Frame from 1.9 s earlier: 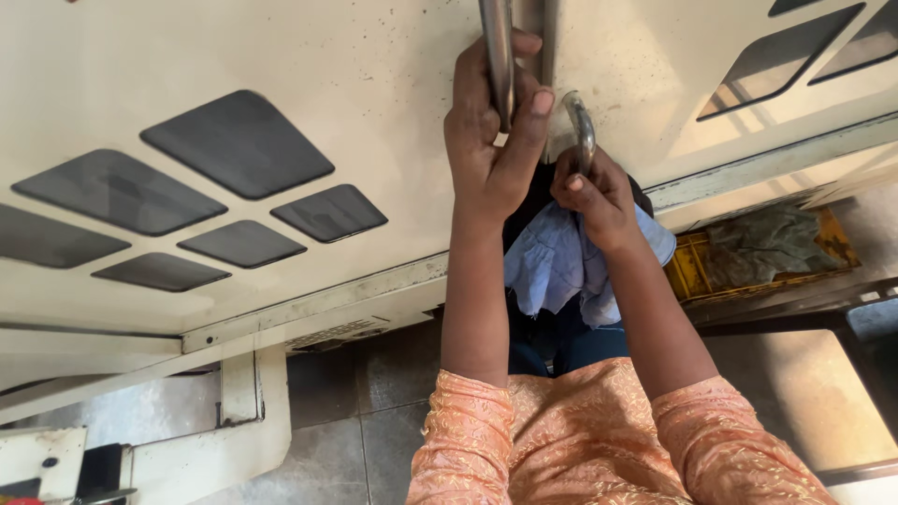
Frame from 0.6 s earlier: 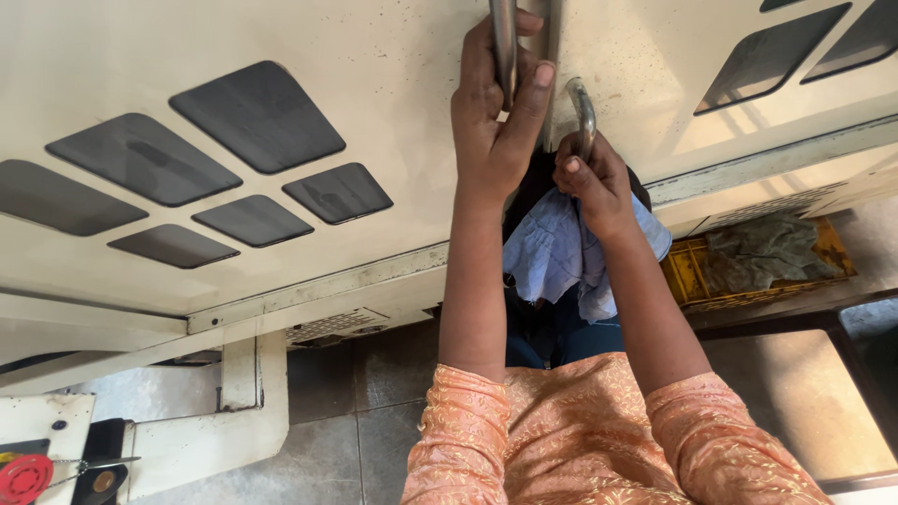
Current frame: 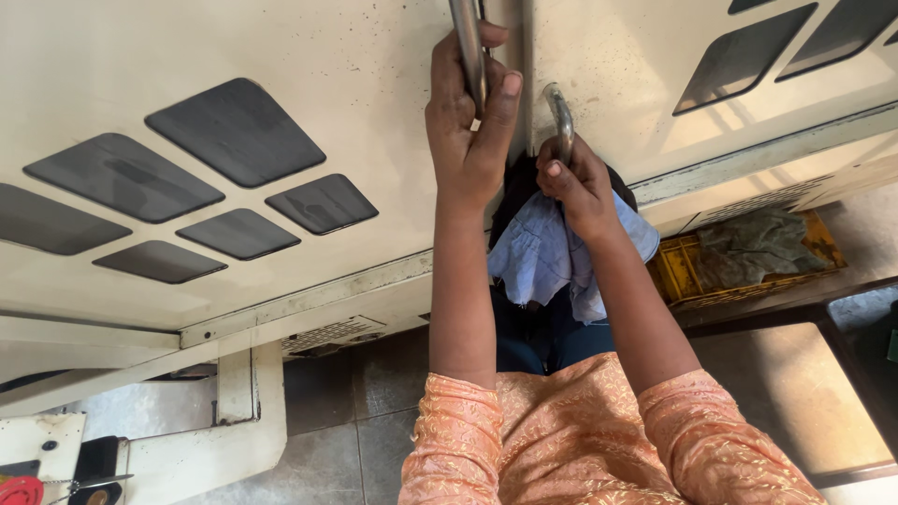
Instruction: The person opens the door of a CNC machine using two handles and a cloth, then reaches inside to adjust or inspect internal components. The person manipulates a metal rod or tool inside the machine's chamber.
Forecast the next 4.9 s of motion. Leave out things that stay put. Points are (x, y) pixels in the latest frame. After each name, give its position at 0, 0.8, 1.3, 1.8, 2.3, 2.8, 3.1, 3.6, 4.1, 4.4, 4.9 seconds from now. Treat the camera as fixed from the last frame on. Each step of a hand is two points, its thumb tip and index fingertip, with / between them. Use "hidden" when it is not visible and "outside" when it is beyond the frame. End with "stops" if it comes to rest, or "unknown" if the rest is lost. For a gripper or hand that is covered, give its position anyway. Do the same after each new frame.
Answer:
left hand: (513, 74)/(493, 44) (514, 74)/(491, 46) (519, 73)/(500, 43) (524, 66)/(505, 36) (526, 59)/(506, 29) (520, 63)/(501, 32) (525, 60)/(506, 30) (520, 66)/(501, 30) stops

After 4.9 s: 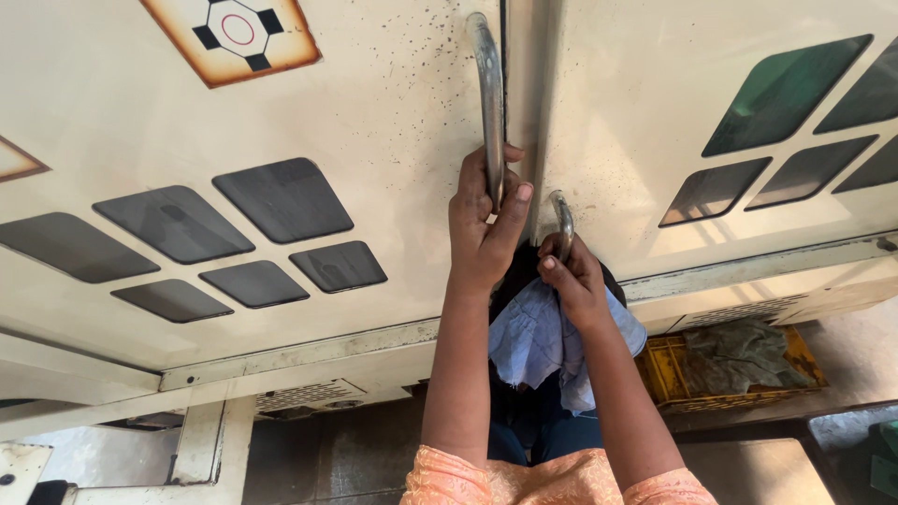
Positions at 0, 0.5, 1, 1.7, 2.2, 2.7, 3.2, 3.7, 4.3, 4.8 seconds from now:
left hand: (527, 185)/(515, 154) (521, 186)/(507, 158) (521, 187)/(506, 158) (523, 193)/(509, 162) (517, 190)/(505, 163) (522, 189)/(508, 161) (533, 199)/(515, 166) (522, 181)/(516, 167) (507, 171)/(512, 171) (511, 174)/(515, 158)

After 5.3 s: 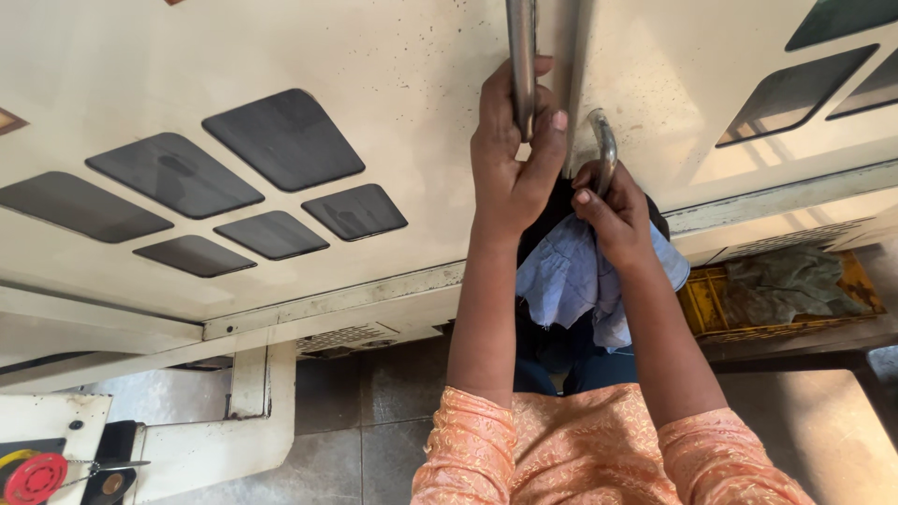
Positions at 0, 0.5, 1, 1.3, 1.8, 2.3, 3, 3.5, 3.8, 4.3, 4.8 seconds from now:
left hand: (560, 115)/(539, 72) (593, 246)/(561, 193) (639, 460)/(639, 413) (645, 485)/(648, 433) (643, 465)/(658, 419) (556, 439)/(600, 392) (511, 446)/(564, 388) (481, 419)/(537, 350) (464, 408)/(517, 364) (483, 385)/(536, 342) (403, 184)/(371, 101)
right hand: (580, 191)/(580, 179) (584, 210)/(597, 177) (570, 342)/(548, 289) (553, 379)/(532, 335) (560, 369)/(514, 337) (547, 375)/(508, 350) (571, 394)/(544, 366) (554, 387)/(552, 336) (555, 408)/(533, 363) (552, 389)/(535, 362) (600, 186)/(613, 123)

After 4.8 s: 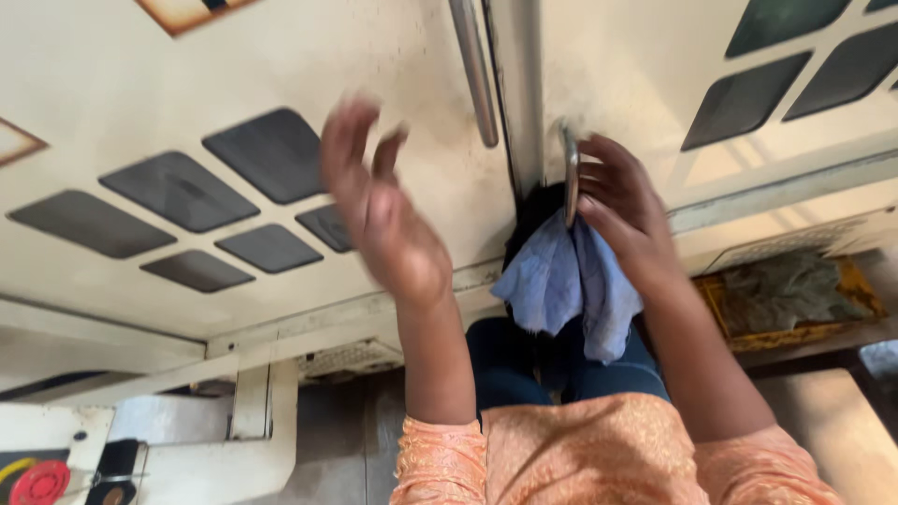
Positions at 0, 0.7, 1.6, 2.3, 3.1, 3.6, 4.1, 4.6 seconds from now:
left hand: (394, 201)/(365, 130) (477, 106)/(508, 108) (496, 97)/(525, 104) (504, 100)/(528, 103) (510, 105)/(532, 107) (510, 104)/(529, 105) (503, 108)/(517, 107) (495, 109)/(504, 109)
right hand: (581, 201)/(590, 144) (587, 191)/(568, 210) (612, 182)/(578, 205) (612, 183)/(580, 204) (617, 187)/(585, 205) (611, 187)/(580, 203) (603, 189)/(575, 203) (593, 191)/(566, 203)

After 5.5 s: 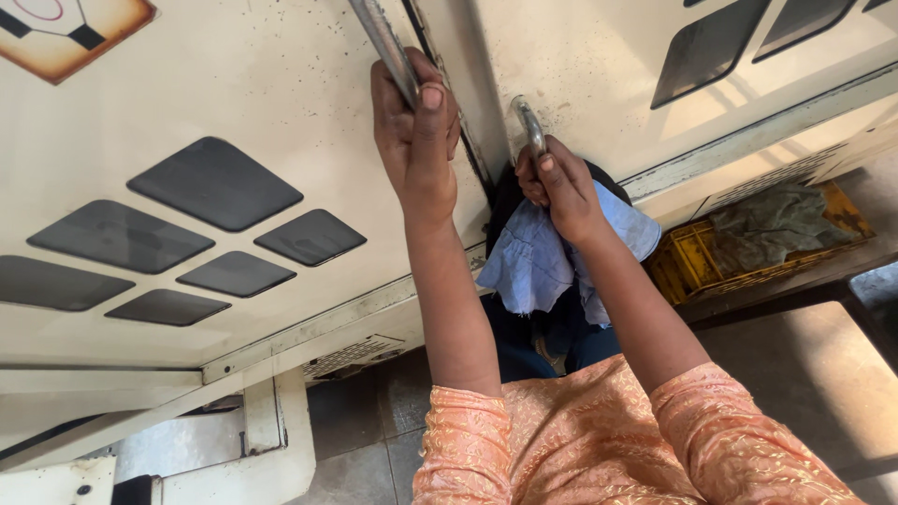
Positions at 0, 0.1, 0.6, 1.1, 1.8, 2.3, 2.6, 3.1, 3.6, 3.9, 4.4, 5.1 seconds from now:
cream sliding machine door with windows and orange-bordered sticker: (215, 184) (215, 183) (217, 180) (215, 184) (212, 188) (216, 184) (217, 184) (217, 185) (214, 188) (217, 185) (214, 186) (198, 195)
left hand: (433, 89)/(434, 75) (435, 89)/(435, 73) (442, 87)/(438, 72) (438, 91)/(435, 80) (439, 95)/(437, 87) (446, 90)/(441, 84) (446, 91)/(441, 85) (448, 93)/(444, 89) (444, 95)/(439, 85) (445, 92)/(441, 86) (445, 91)/(440, 87) (418, 102)/(416, 95)

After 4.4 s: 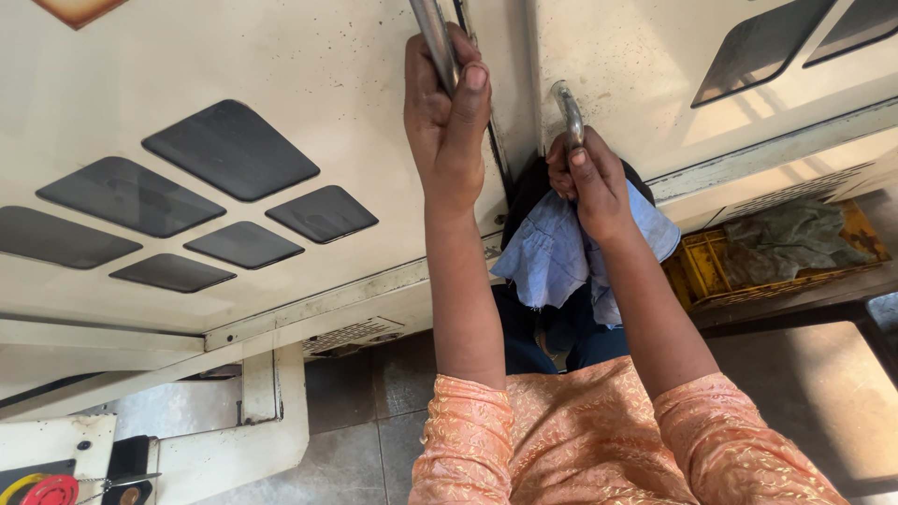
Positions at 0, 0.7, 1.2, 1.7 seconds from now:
cream sliding machine door with windows and orange-bordered sticker: (230, 150) (214, 157) (188, 169) (184, 169)
left hand: (476, 71)/(471, 67) (447, 80)/(445, 73) (410, 96)/(405, 85) (422, 87)/(423, 85)
right hand: (578, 151)/(554, 159) (579, 149)/(556, 158) (580, 150)/(557, 157) (621, 130)/(596, 141)

